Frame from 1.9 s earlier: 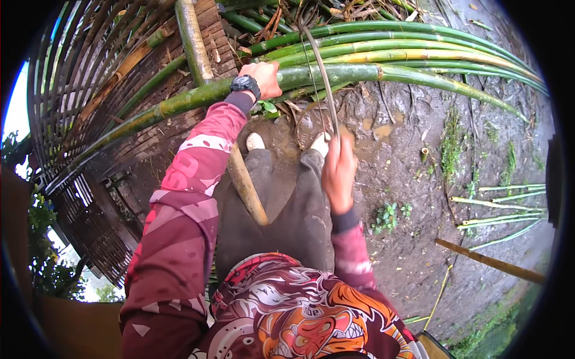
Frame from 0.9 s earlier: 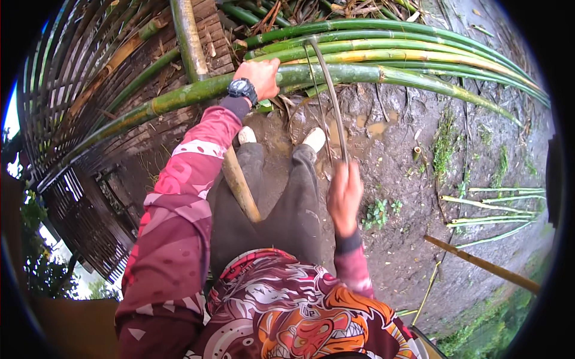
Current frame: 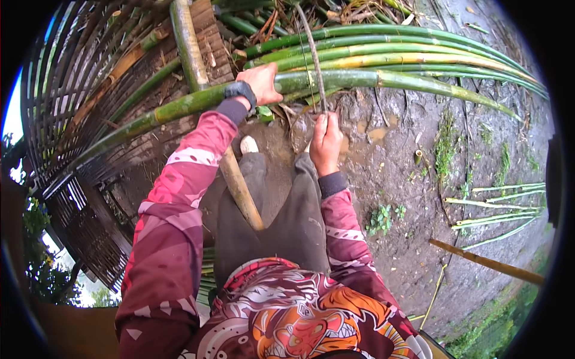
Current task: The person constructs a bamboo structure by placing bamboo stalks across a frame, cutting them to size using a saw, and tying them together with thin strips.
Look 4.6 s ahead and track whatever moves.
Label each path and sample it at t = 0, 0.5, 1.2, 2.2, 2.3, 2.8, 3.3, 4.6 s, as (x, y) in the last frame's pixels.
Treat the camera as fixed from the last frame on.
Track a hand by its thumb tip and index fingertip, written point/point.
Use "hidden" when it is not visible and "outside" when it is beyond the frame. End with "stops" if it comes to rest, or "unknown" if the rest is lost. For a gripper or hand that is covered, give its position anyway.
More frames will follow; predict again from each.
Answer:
metal bow saw: (314, 57) (322, 101) (315, 51) (328, 106) (327, 96) (327, 69) (322, 61) (323, 67)
right hand: (321, 116)/(321, 120) (333, 161)/(330, 159) (322, 102)/(321, 106) (338, 165)/(333, 164) (334, 158)/(332, 156) (333, 133)/(331, 133) (330, 119)/(329, 121) (332, 128)/(330, 129)

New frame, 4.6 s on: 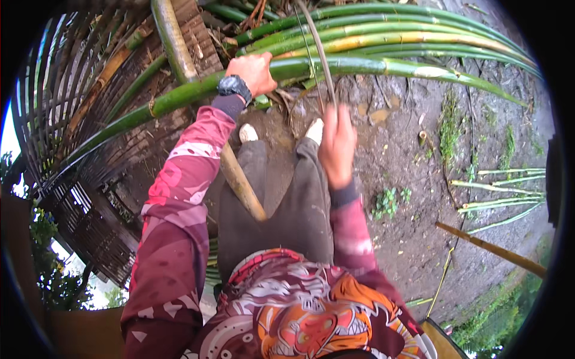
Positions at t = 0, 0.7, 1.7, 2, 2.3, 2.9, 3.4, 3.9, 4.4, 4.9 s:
metal bow saw: (319, 50) (321, 32) (320, 34) (325, 37) (331, 88) (329, 32) (325, 39) (323, 48) (320, 44) (335, 79)
long green bamboo pole: (199, 89) (200, 88) (196, 83) (200, 85) (192, 85) (199, 76) (192, 82) (194, 83) (191, 84) (189, 81)
left hand: (271, 80)/(264, 61) (271, 82)/(264, 63) (269, 76)/(263, 55) (267, 80)/(261, 60) (265, 76)/(258, 59) (268, 68)/(261, 53) (264, 77)/(260, 53) (263, 74)/(257, 56) (263, 69)/(256, 50) (259, 69)/(253, 53)
right hand: (332, 114)/(330, 116) (330, 82)/(328, 85) (324, 72)/(321, 76) (329, 83)/(327, 89) (339, 153)/(336, 148) (329, 82)/(327, 85) (331, 91)/(330, 93) (332, 105)/(330, 109) (323, 89)/(321, 89) (343, 144)/(336, 147)

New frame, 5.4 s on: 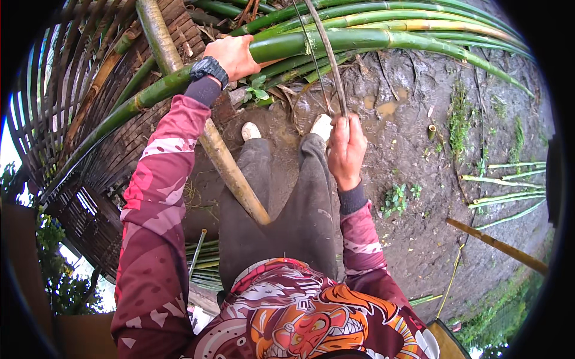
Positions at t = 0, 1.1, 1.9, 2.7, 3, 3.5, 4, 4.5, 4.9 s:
metal bow saw: (328, 52) (319, 43) (331, 73) (318, 35) (322, 21) (323, 14) (395, 65) (143, 42) (135, 66)
long green bamboo pole: (180, 80) (177, 82) (179, 81) (182, 72) (185, 61) (183, 74) (160, 81) (120, 117) (118, 120)
left hand: (256, 65)/(249, 41) (254, 61)/(246, 44) (248, 58)/(245, 41) (249, 54)/(246, 37) (251, 42)/(248, 25) (245, 42)/(248, 31) (240, 43)/(229, 25) (208, 90)/(181, 74) (138, 87)/(152, 88)
right hand: (340, 123)/(337, 124) (333, 106)/(330, 108) (346, 145)/(339, 145) (331, 91)/(328, 98) (329, 70)/(325, 77) (331, 51)/(329, 58) (396, 182)/(385, 177) (164, 60)/(154, 52) (172, 47)/(154, 43)

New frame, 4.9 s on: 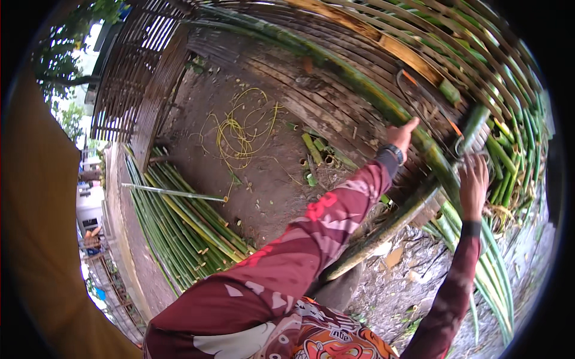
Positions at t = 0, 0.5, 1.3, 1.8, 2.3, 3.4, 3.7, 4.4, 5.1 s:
long green bamboo pole: (382, 101) (334, 128) (263, 204) (266, 279) (238, 239) (162, 217) (162, 217) hidden hidden
left hand: (414, 118)/(408, 127) (418, 226)/(421, 218) (400, 252)/(409, 235) outside/(486, 315) (351, 261)/(360, 255) (252, 240)/(254, 239) (328, 225)/(326, 217) (390, 143)/(396, 128) (412, 106)/(415, 95)
right hand: (464, 170)/(468, 153) (473, 304)/(486, 296) (530, 270)/(541, 251) unknown

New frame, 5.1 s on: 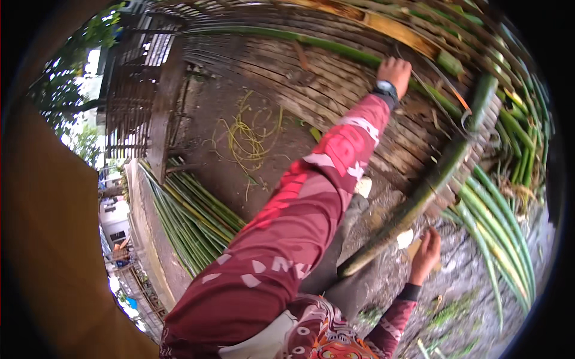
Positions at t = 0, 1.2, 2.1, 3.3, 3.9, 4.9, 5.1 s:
metal bow saw: (440, 88) (374, 123) (370, 114) stops
green bamboo pole section: (485, 251) (485, 251) hidden (487, 259) (467, 277) (373, 183) (357, 151)
slender dark green bamboo pole: (346, 51) (335, 49) (328, 51) (333, 42) stops
left hand: (405, 81)/(405, 69) (330, 49)/(334, 34) (336, 52)/(352, 47) (447, 256)/(455, 247) (366, 213)/(403, 201) (390, 176)/(402, 170) (316, 118)/(336, 111)
right hand: (428, 234)/(430, 228) (391, 169)/(405, 155) (435, 112)/(434, 92) (467, 219)/(463, 220) (453, 292)/(447, 278) (432, 235)/(430, 212) (483, 324)/(487, 283)

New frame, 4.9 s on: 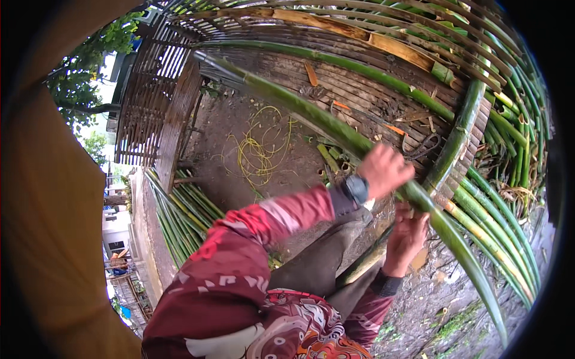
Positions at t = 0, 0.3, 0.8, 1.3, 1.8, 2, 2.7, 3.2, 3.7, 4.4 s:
metal bow saw: (379, 128) (379, 128) (379, 128) (379, 128) (379, 128) (379, 128) (372, 152) (429, 267) (461, 164) (479, 184)
green bamboo pole section: (382, 160) (373, 150) (356, 124) (343, 99) (354, 78) (384, 86) (360, 72) (399, 89) (403, 97) (367, 88)
left hand: (396, 174)/(407, 167) (330, 126)/(348, 119) (285, 94)/(296, 85) (304, 74)/(308, 79) (299, 57)/(297, 61) (362, 87)/(365, 67) (417, 96)/(415, 75) (432, 125)/(432, 106) (420, 120)/(428, 107) (397, 108)/(417, 105)
right hand: (438, 227)/(434, 208) (495, 318)/(494, 281) (525, 282)/(523, 274) (455, 180)/(462, 177) (444, 116)/(438, 121) (411, 131)/(414, 134) (385, 189)/(393, 180) (401, 339)/(392, 336) (435, 234)/(427, 231) (453, 240)/(453, 244)

